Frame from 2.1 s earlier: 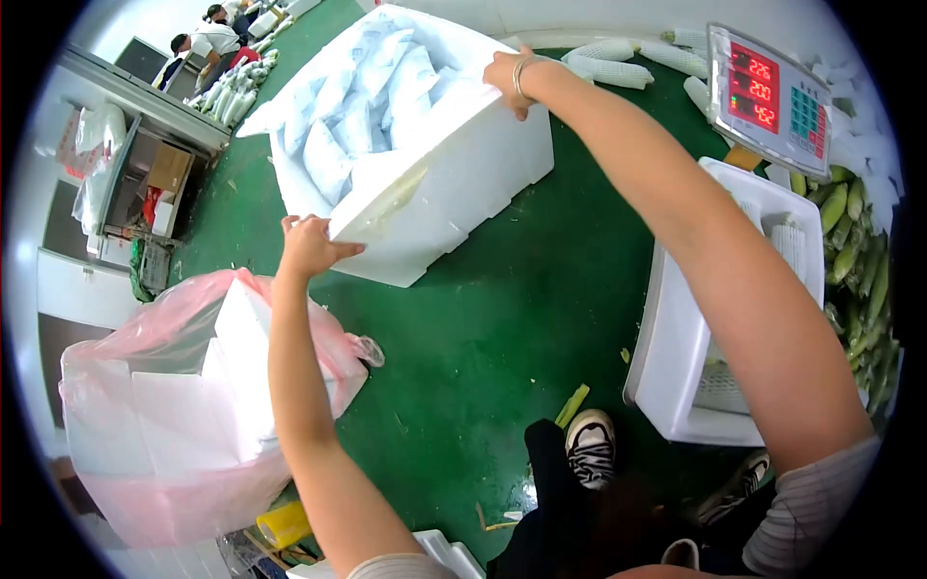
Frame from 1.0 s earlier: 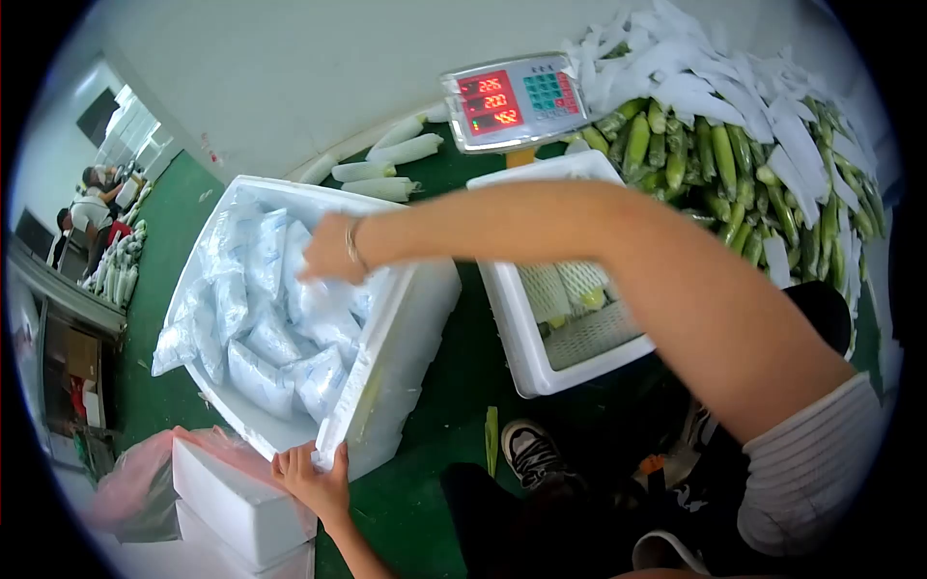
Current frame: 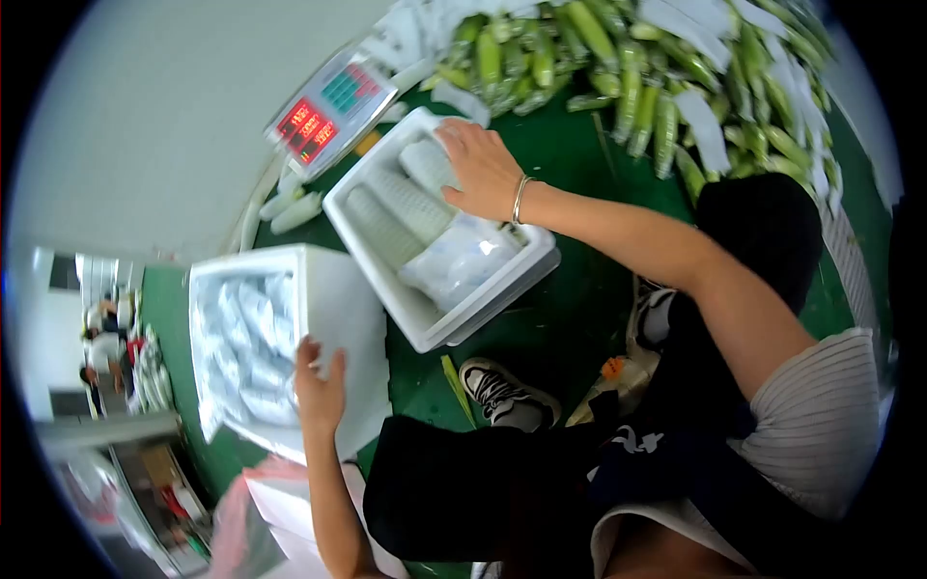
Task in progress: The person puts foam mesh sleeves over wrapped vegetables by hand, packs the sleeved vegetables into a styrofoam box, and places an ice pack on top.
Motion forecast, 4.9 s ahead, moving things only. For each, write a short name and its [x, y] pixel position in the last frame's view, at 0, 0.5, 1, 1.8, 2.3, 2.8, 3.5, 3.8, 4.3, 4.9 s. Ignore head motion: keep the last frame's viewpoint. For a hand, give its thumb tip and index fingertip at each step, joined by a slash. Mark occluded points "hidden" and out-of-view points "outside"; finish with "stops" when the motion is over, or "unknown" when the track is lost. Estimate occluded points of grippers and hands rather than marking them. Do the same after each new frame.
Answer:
styrofoam box of sleeved vegetables: [437, 229] [537, 239] hidden [814, 445] [815, 443] [818, 441] hidden hidden hidden hidden
empty styrofoam box: [290, 507] [290, 507] [290, 507] [290, 507] [290, 507] [290, 507] [290, 507] [290, 507] [295, 502] [371, 538]
left hand: [340, 357]/[312, 342] [467, 253]/[435, 227] unknown
right hand: [454, 198]/[452, 147] [648, 279]/[645, 268] unknown

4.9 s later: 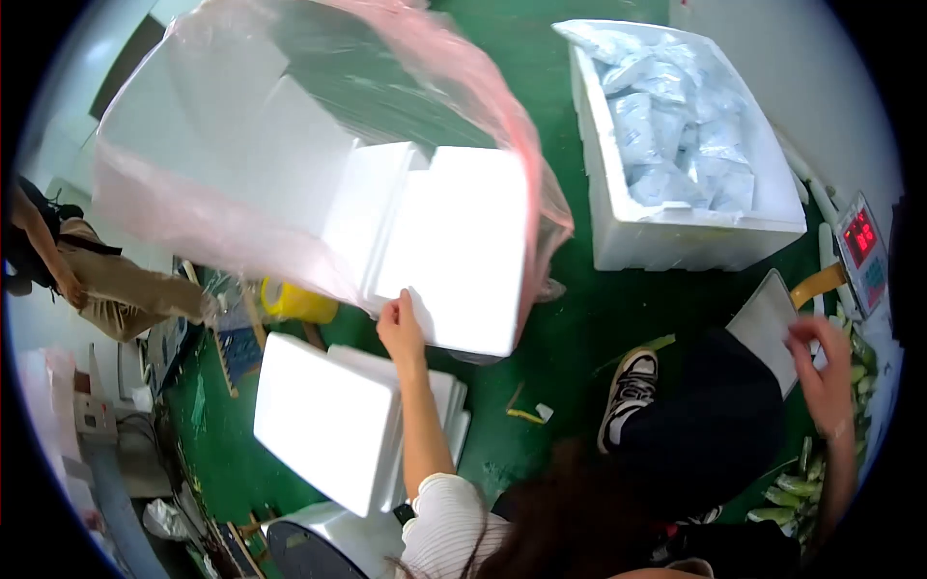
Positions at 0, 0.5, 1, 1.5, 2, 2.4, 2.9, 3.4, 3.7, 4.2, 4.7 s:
pink plastic bag of foam boxes: [311, 152] [298, 169] [223, 192] stops
empty styrofoam box: [456, 246] [433, 231] [469, 200] [502, 311] [575, 345] [574, 345] [551, 381] [499, 374] [557, 433] stops
empty styrofoam box: hidden hidden hidden [384, 239] [497, 237] [504, 234] [444, 127] [395, 7] [412, 83] [461, 120] [508, 160]
stack of styrofoam lids: hidden hidden hidden [401, 269] [476, 291] [526, 306] [484, 264] [418, 129] [490, 262] [217, 494] [287, 433]
left hand: [410, 291]/[410, 299] [351, 252]/[353, 260] [339, 279]/[358, 271] [407, 392]/[414, 390] [464, 360]/[473, 362] [480, 350]/[505, 349] [435, 266]/[440, 255] [357, 100]/[371, 129] [392, 162]/[404, 184] [135, 340]/[173, 302] [272, 492]/[280, 486]
right hand: [793, 353]/[793, 337] [534, 186]/[533, 155] [571, 130]/[569, 131] [568, 128]/[555, 104] [560, 247]/[595, 256] [556, 287]/[567, 246] [555, 229]/[547, 205] [536, 56]/[515, 40] [531, 134]/[527, 137] [120, 421]/[106, 319] [280, 525]/[246, 483]

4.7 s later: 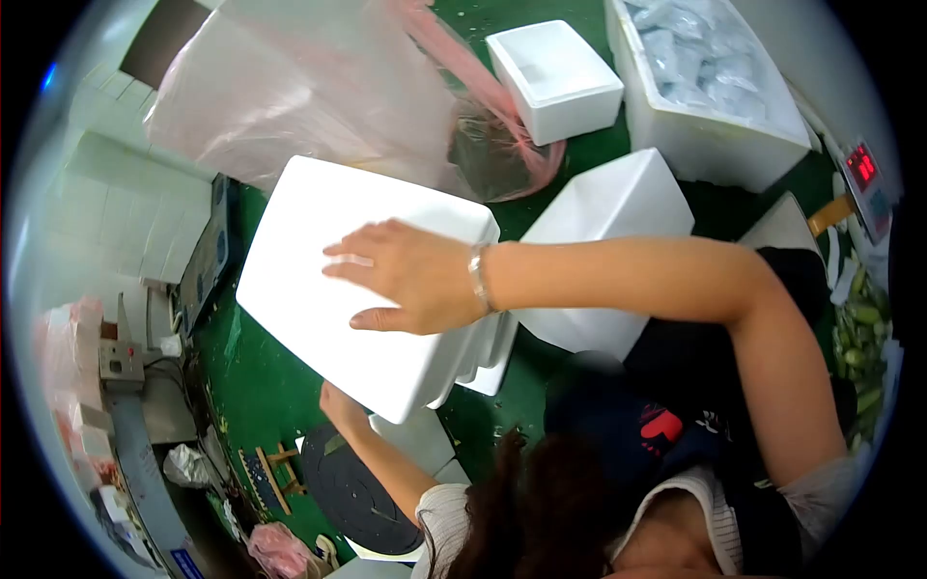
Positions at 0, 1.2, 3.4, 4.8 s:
empty styrofoam box: [605, 239] hidden hidden [822, 304]
stack of styrofoam lids: [362, 282] [838, 466] hidden hidden
left hand: [327, 371]/[334, 367] [623, 131]/[581, 90] unknown

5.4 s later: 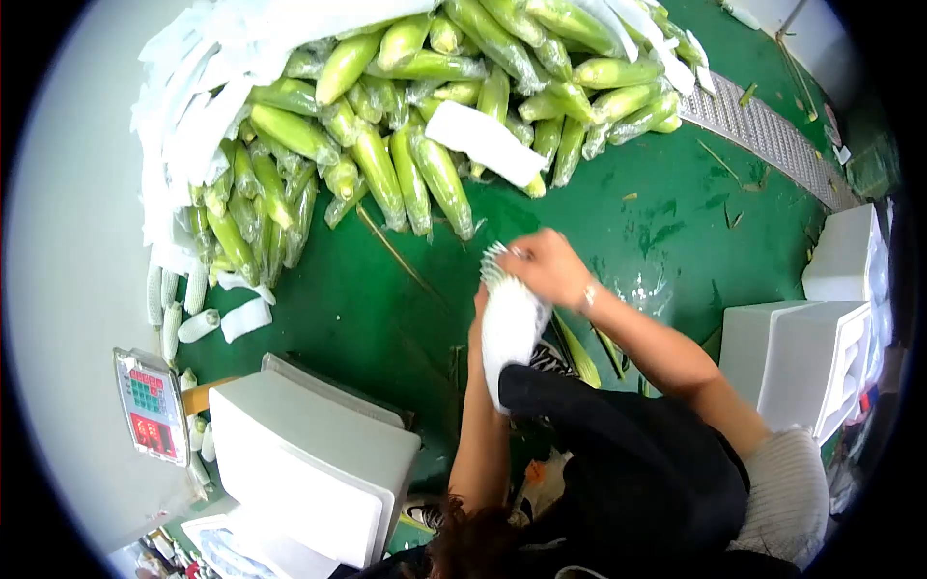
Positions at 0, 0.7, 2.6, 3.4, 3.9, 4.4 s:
wrapped green vegetable: [510, 330] [434, 296] [435, 353] stops
white foam mesh sleeve: [511, 326] [421, 294] [435, 353] stops
wrapped green vegetable: [442, 185] [442, 185] [503, 280] [472, 260] [458, 304] [458, 304]
white foam mesh sleeve: [485, 142] [472, 131] [510, 294] [473, 261] [458, 304] [458, 304]
white foam mesh sleeve: [361, 1] [361, 1] [361, 1] outside [510, 282] [399, 237]
left hand: [495, 279]/[507, 274] [447, 297]/[421, 291] [486, 285]/[494, 279] [500, 312]/[460, 296] [448, 307]/[428, 289] [410, 207]/[399, 208]
right hand: [504, 259]/[520, 266] [471, 186]/[467, 163] [499, 251]/[509, 263] outside [491, 187]/[495, 189] [423, 191]/[432, 184]

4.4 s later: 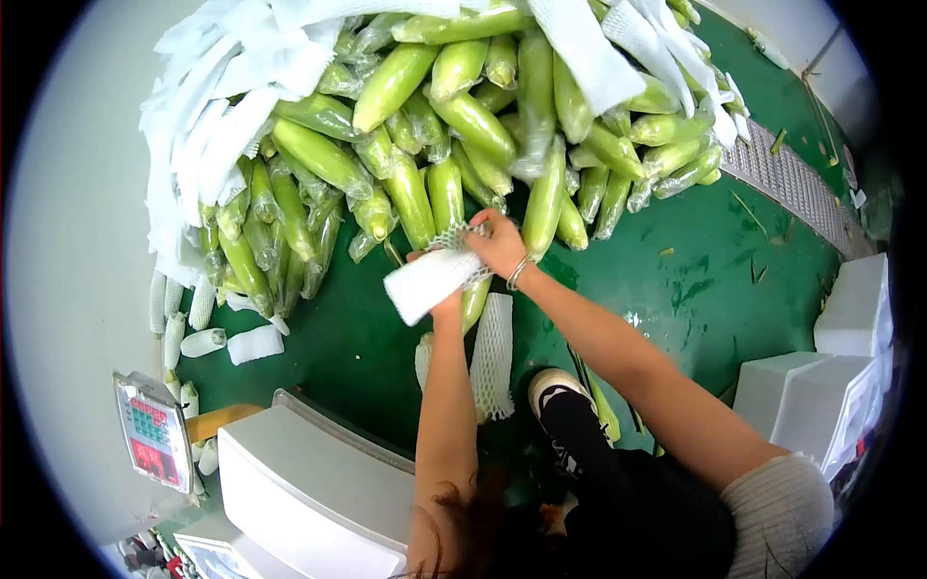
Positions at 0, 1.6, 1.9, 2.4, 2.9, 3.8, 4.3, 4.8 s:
wrapped green vegetable: [474, 301] [478, 274] [464, 356] [443, 280] [455, 350] [495, 328] stops
white foam mesh sleeve: [432, 282] [434, 339] [440, 364] [443, 292] [455, 350] [495, 328] stops
wrapped green vegetable: hidden [546, 294] [546, 294] [546, 294] [546, 294] [545, 325] [470, 325] [485, 356]
white foam mesh sleeve: hidden [591, 297] [591, 297] [591, 297] [596, 302] [544, 335] [470, 325] [485, 356]
white foam mesh sleeve: hidden [641, 284] [641, 284] [641, 284] [641, 284] [641, 284] [642, 286] [635, 377]
left hand: [445, 251]/[433, 251] [449, 306]/[466, 303] [442, 348]/[441, 330] [413, 290]/[432, 284] [451, 339]/[421, 323] [523, 335]/[516, 329] [500, 347]/[466, 336] [648, 345]/[644, 339]
right hand: [463, 237]/[472, 229] [480, 311]/[501, 296] [471, 313]/[483, 319] [476, 325]/[474, 314] [616, 250]/[627, 224] [564, 331]/[567, 334] [620, 226]/[646, 219] [646, 346]/[639, 343]

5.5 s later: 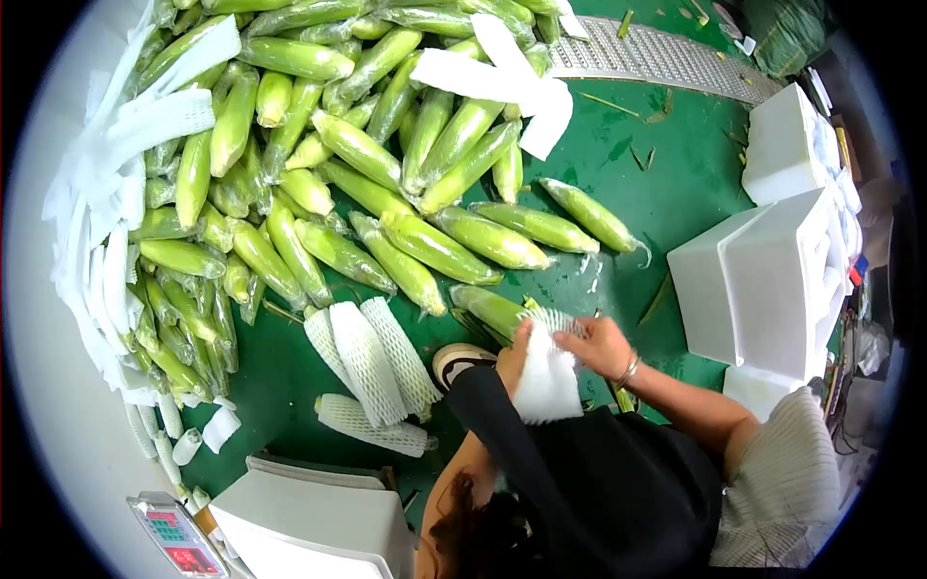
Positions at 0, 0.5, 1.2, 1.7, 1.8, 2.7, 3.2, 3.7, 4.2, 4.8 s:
wrapped green vegetable: [495, 311] [471, 266] [307, 370] [319, 375] [319, 375] [319, 375] [319, 375] [319, 375] [319, 375] hidden
white foam mesh sleeve: [547, 369] [470, 277] [307, 370] [319, 375] [319, 375] [319, 375] [319, 375] [319, 375] [319, 375] hidden
wrapped green vegetable: [439, 249] [439, 249] [439, 249] [439, 249] [439, 249] [439, 249] [439, 249] [443, 298] [438, 252] [313, 349]
white foam mesh sleeve: [471, 77] [471, 77] [513, 73] [444, 342] [458, 340] [439, 338] [455, 291] [445, 364] [438, 252] [314, 349]
left hand: [527, 320]/[544, 325] [442, 285]/[439, 289] [343, 395]/[297, 391] [435, 300]/[440, 286] [440, 299]/[441, 286] [433, 289]/[432, 281] [428, 290]/[431, 287] [445, 301]/[466, 290] [394, 259]/[388, 265] [350, 384]/[303, 364]
right hand: [557, 337]/[569, 339] [474, 256]/[482, 267] [441, 86]/[418, 61] [436, 289]/[439, 285] [444, 293]/[445, 284] [459, 277]/[458, 273] [460, 268]/[466, 253] [448, 290]/[457, 298] [441, 263]/[439, 283] [481, 50]/[467, 14]

